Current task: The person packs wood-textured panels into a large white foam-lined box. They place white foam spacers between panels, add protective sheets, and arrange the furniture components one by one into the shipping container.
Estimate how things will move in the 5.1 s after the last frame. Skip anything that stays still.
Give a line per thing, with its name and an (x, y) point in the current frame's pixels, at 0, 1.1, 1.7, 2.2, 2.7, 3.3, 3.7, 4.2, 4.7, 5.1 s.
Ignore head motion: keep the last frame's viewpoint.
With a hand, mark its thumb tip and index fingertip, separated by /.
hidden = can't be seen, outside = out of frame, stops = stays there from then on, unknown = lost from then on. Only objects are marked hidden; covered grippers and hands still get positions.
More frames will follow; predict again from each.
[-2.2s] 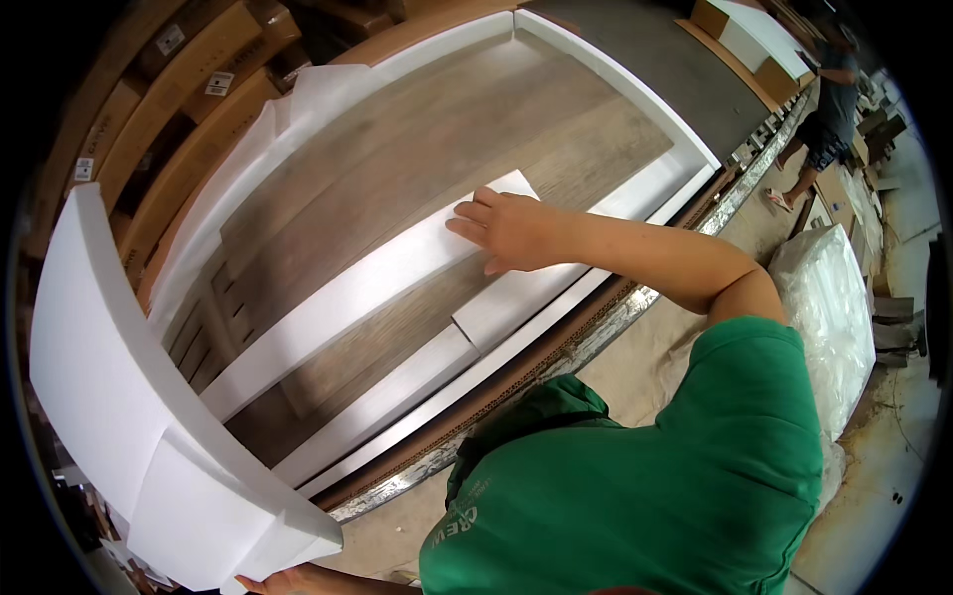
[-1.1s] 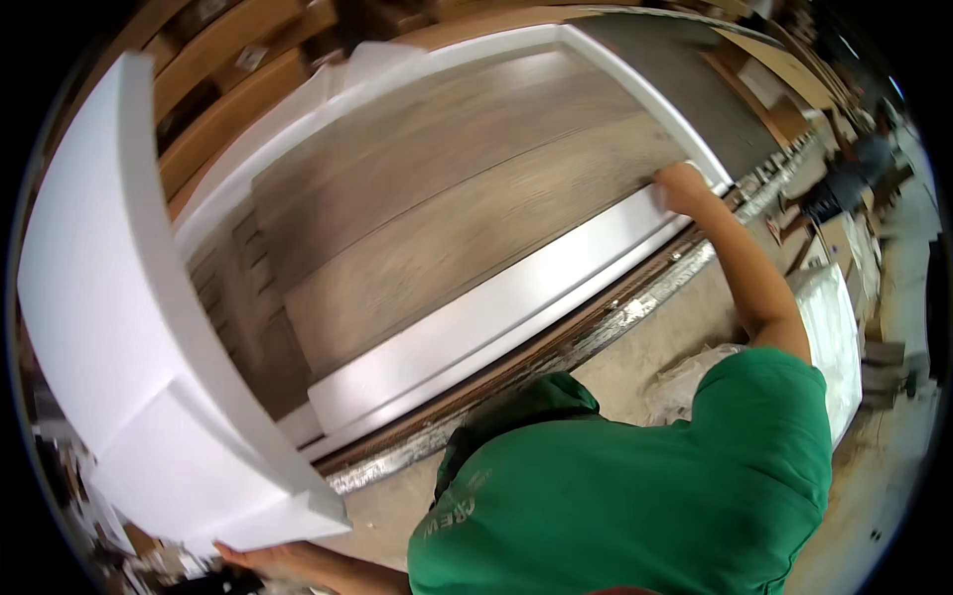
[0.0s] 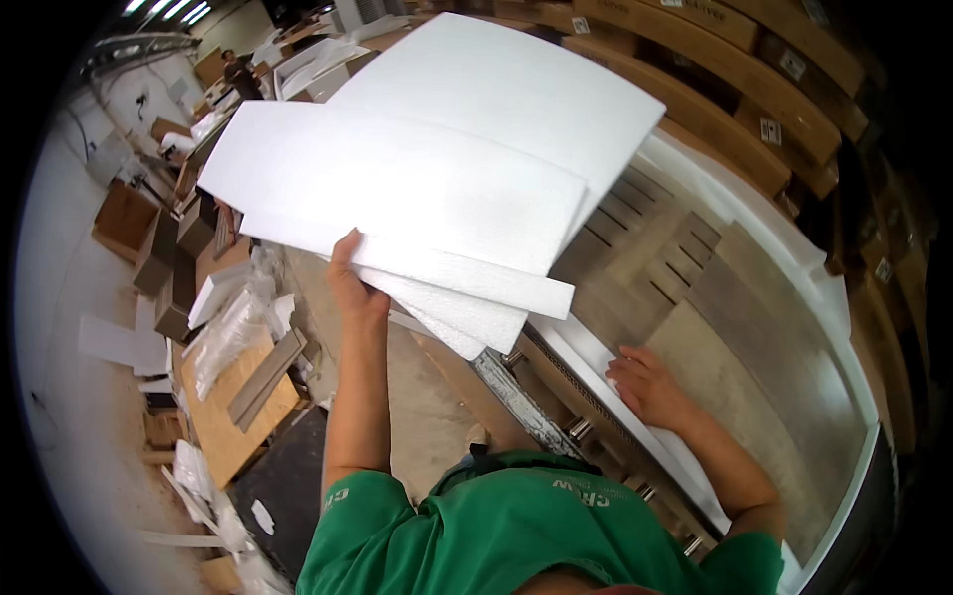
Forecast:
narrow white foam spacer: (410, 263) (701, 325) (652, 264) (648, 267) (626, 282) stops
large white foam sheet: (491, 112) (533, 106) (607, 108) (622, 133) (654, 176) (622, 226) (633, 240) (639, 281) (646, 314) (631, 328)
medium rectangular white foam sheet: (395, 186) (389, 151) (459, 118) (485, 137) (513, 135) (436, 128) (448, 119) (553, 120) (609, 176) (620, 196)
left hand: (353, 234)/(359, 221) (349, 172)/(369, 166) (407, 120)/(430, 121) (440, 127)/(464, 129) (449, 113)/(472, 117) (360, 125)/(382, 121) (402, 94)/(419, 93) (504, 135)/(516, 144) (569, 158)/(565, 157) (576, 162)/(577, 175)
right hand: (621, 387)/(614, 375) (689, 380)/(695, 385) (664, 369)/(672, 376) (672, 354)/(704, 366) (740, 276)/(744, 280) (728, 337)/(725, 334) (740, 346)/(737, 346) (696, 385)/(704, 400) (702, 402)/(717, 396) (714, 411)/(727, 406)

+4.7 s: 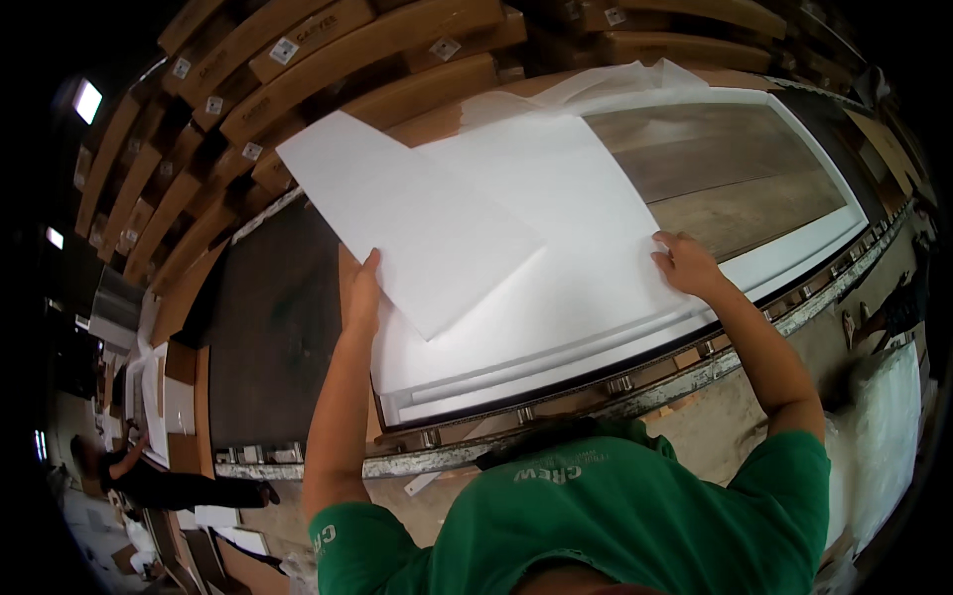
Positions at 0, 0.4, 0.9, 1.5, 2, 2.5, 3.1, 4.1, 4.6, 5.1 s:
large white foam sheet: (543, 260) (532, 289) (543, 267) (513, 155) (538, 250) (566, 255) (581, 226) stops
medium rectangular white foam sheet: (410, 223) (439, 224) (431, 219) (396, 264) (302, 265) (393, 234) (419, 179) (591, 189) (825, 200) (812, 147)
left hand: (372, 250)/(366, 252) (380, 247)/(390, 252) (375, 248)/(383, 244) (455, 318)/(456, 310) (326, 308)/(339, 302) (426, 270)/(426, 283) (478, 232)/(453, 222) (596, 255)/(598, 254) (780, 267)/(773, 258) (818, 253)/(814, 239)
right hand: (659, 258)/(660, 240) (671, 250)/(673, 235) (677, 245)/(676, 233) (604, 237)/(603, 233) (676, 259)/(667, 253) (683, 246)/(686, 228) (611, 232)/(607, 203) (718, 276)/(699, 268) (883, 313)/(877, 310) (908, 255)/(905, 256)

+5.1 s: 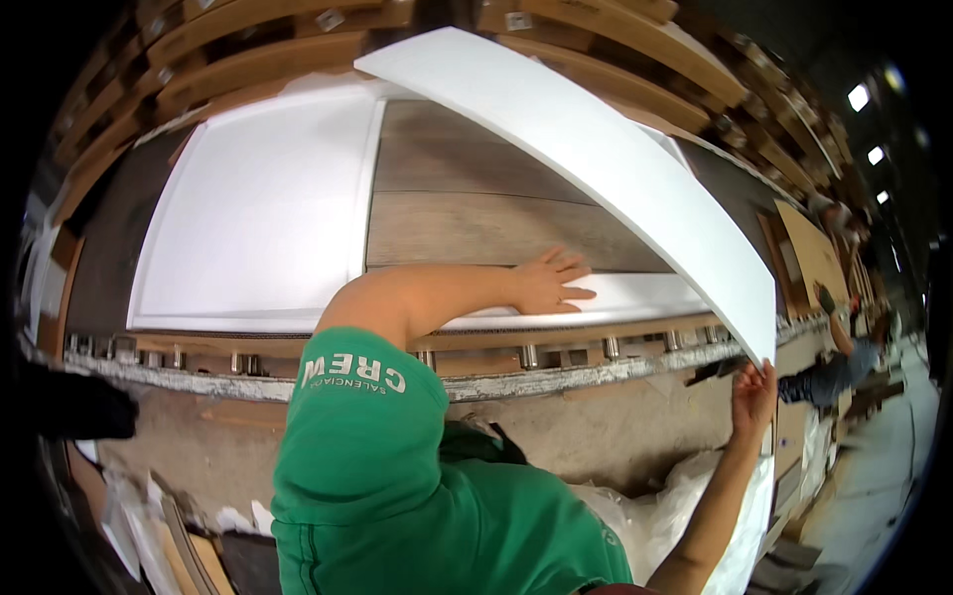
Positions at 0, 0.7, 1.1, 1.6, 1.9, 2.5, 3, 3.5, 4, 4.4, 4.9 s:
medium rectangular white foam sheet: (625, 171) (543, 157) (531, 143) (548, 152) (548, 152) (548, 152) hidden hidden hidden hidden hidden
left hand: (577, 307)/(589, 289) (520, 208)/(521, 171) (488, 180)/(479, 153) (536, 230)/(543, 200) (557, 319)/(573, 307) (562, 296)/(581, 291) (734, 318)/(735, 315) (686, 467)/(691, 469) (657, 393)/(655, 386) (643, 394)/(638, 387) (638, 383)/(626, 376)
right hand: (764, 358)/(758, 358) (697, 210)/(698, 207) (643, 187)/(647, 170) (639, 209)/(642, 190) (650, 307)/(660, 287) (649, 412)/(658, 408) (540, 550)/(535, 553) (561, 544)/(554, 544) (555, 523)/(547, 523) (607, 525)/(602, 525) (665, 486)/(661, 487)

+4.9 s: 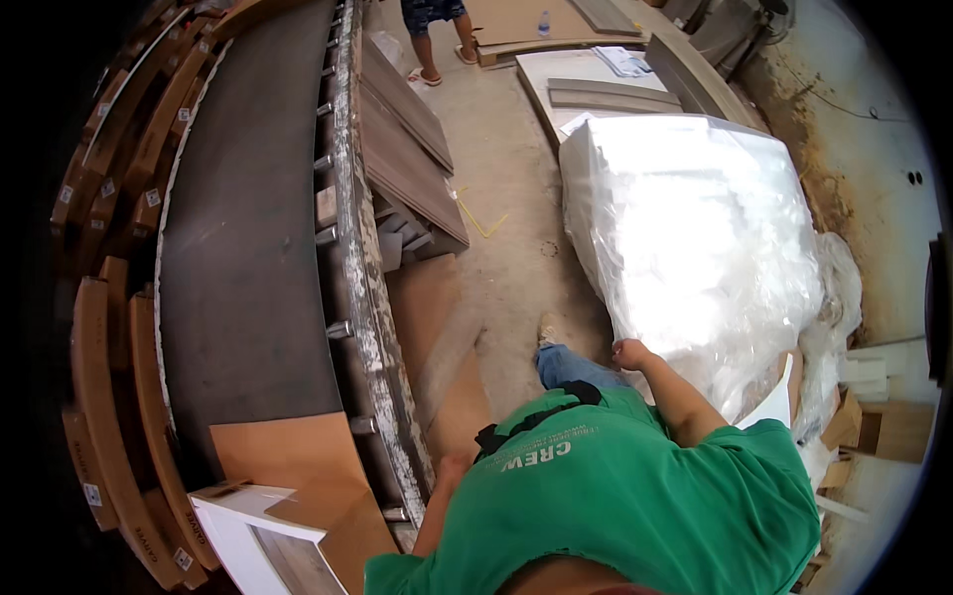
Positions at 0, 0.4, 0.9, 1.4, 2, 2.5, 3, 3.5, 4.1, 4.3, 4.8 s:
narrow wood-grain panels: (614, 101) (614, 101) (614, 101) (614, 101) (614, 101) (588, 113) (587, 112) (587, 117) (552, 87) (552, 76) (544, 74)
left hand: (468, 458)/(461, 458) (465, 353)/(457, 354) (444, 201)/(439, 208) (488, 93)/(484, 98) (553, 116)/(546, 120) (560, 119)/(555, 122) (550, 118)/(547, 123) (548, 117)/(546, 122) (541, 106)/(528, 115) (521, 104)/(513, 110) (516, 103)/(509, 109)
right hand: (613, 364)/(614, 358) (613, 272)/(612, 269) (577, 187)/(578, 190) (568, 138)/(570, 142) (572, 119)/(572, 128) (580, 120)/(577, 129) (582, 126)/(578, 131) (601, 123)/(592, 133) (529, 140)/(532, 142) (573, 156)/(575, 150) (576, 159)/(578, 156)

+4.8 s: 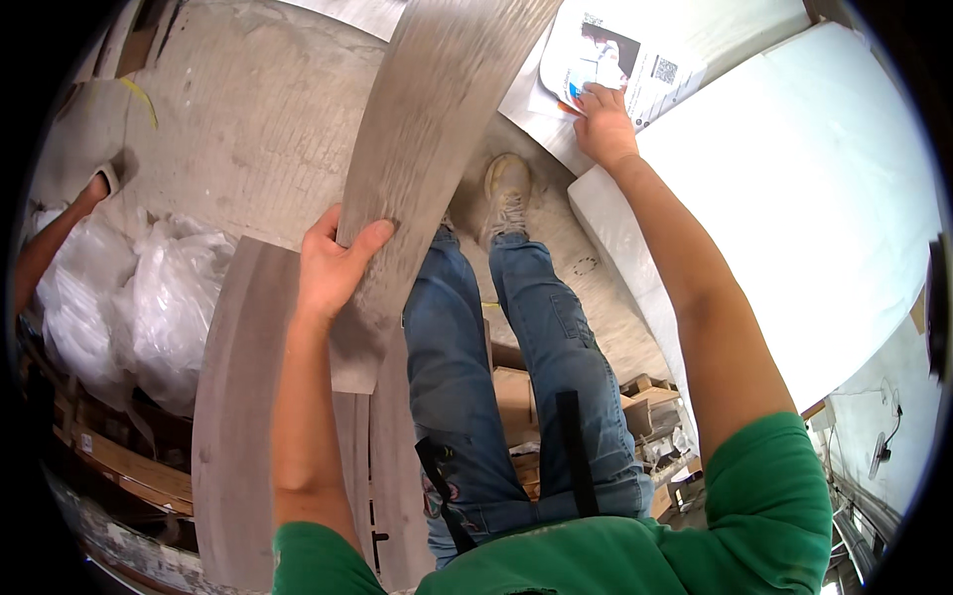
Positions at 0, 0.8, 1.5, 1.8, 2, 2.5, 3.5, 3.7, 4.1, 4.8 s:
narrow wood-grain panels: (424, 134) outside outside (589, 590) (608, 563) (651, 523) (610, 552) (587, 551) (566, 542) (569, 537)
paper instruction manual: (614, 67) (733, 82) (453, 440) outside outside outside (544, 571) stops
left hand: (389, 223)/(375, 218) (391, 573)/(358, 533) outside/(574, 584) (629, 559)/(624, 544) (652, 541)/(650, 531) (692, 518)/(695, 510) (609, 549)/(602, 542) (582, 551)/(578, 542) (577, 531)/(559, 539) (586, 526)/(568, 534)
right hand: (582, 116)/(582, 100) (814, 160)/(802, 156) (596, 519)/(554, 447) outside outside outside (590, 557)/(589, 564) (569, 561)/(564, 567) (549, 554)/(539, 555) (548, 553)/(539, 554)

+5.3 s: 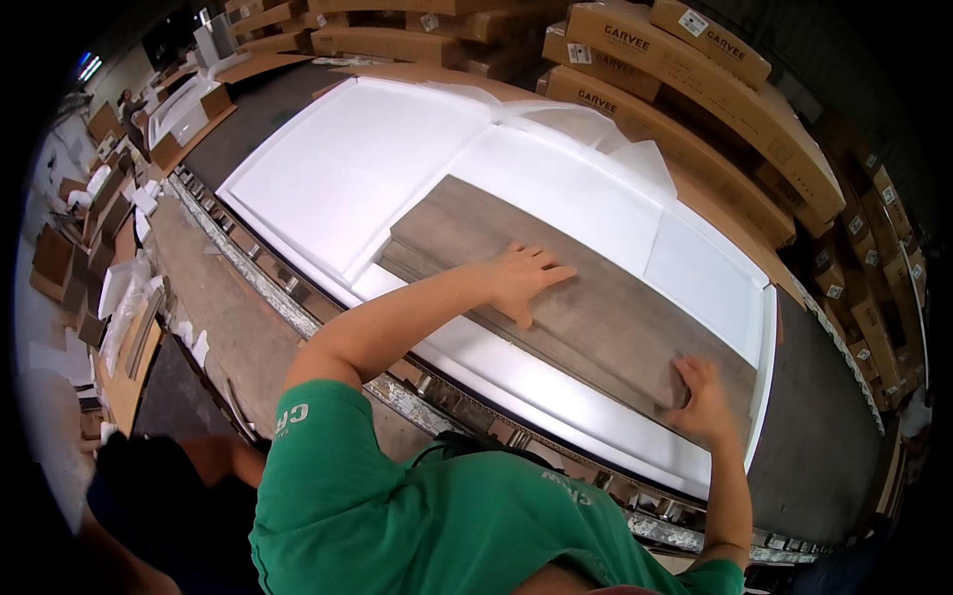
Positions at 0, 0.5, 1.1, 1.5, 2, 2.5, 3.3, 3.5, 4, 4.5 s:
narrow wood-grain panels: (573, 320) (601, 363) (600, 353) stops
left hand: (522, 318)/(565, 278) (504, 381)/(533, 351) (497, 365)/(527, 342) (441, 291)/(452, 248) (470, 300)/(476, 255) (479, 293)/(487, 248) (482, 287)/(486, 254) (507, 366)/(508, 339) (517, 391)/(487, 344) (534, 366)/(522, 314)
right hand: (669, 416)/(679, 363) (652, 453)/(666, 418) (660, 444)/(692, 405) (666, 446)/(695, 406) (692, 324)/(707, 305) (578, 425)/(590, 395) (453, 527)/(465, 515) (458, 539)/(469, 527) outside outside

